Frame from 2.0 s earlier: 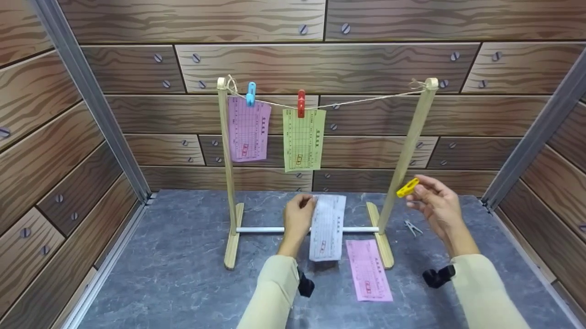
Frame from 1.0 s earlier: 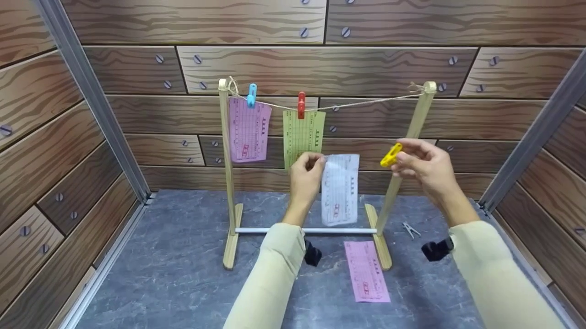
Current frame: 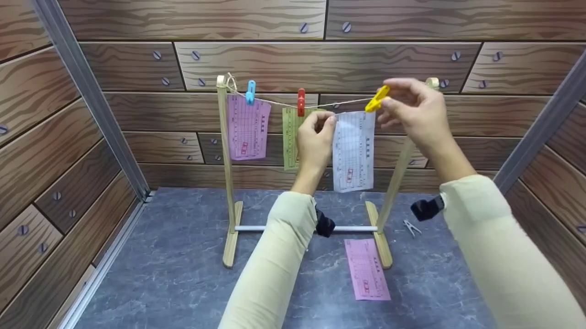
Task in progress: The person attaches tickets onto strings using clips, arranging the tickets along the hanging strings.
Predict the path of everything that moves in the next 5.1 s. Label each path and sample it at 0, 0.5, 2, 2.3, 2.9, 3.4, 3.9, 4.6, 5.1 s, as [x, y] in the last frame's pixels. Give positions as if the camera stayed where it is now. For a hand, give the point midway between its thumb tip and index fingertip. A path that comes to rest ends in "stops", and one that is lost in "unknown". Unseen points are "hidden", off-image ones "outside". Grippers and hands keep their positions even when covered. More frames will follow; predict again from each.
white paper ticket: [353, 151] [357, 143] [353, 145] [357, 143] [363, 137] stops
yellow clothespin: [377, 99] [372, 81] [355, 101] stops
left hand: [342, 125] [342, 111] [344, 115] [343, 115] [335, 140] [341, 202] [350, 241] [352, 253] [351, 252]
right hand: [387, 100] [383, 82] [361, 101] [368, 97] [441, 144] [432, 214] [425, 237] stops

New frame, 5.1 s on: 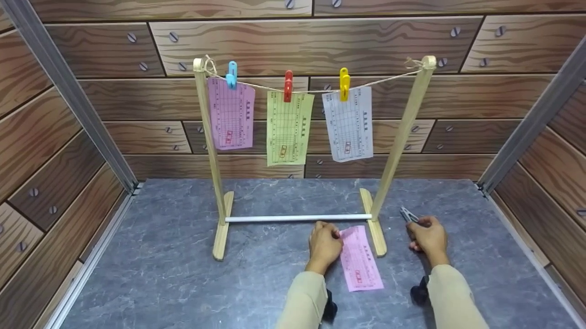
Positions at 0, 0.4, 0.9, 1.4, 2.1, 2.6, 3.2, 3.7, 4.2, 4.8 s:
pink paper ticket: [360, 259] [359, 260] [358, 261] [356, 247] [370, 197] [381, 178] [391, 151] [397, 127] [397, 116] [397, 114]
gray clothespin: [409, 216] [410, 216] [412, 218] [412, 219] [427, 197] [451, 164] [452, 104] [437, 57] [423, 47] [407, 56]
left hand: [346, 241] [346, 238] [344, 234] [351, 215] [361, 181] [369, 158] [377, 130] [381, 106] [380, 93] [379, 90]
right hand: [418, 225] [420, 224] [422, 226] [422, 226] [437, 204] [458, 165] [456, 105] [445, 61] [433, 47] [417, 56]

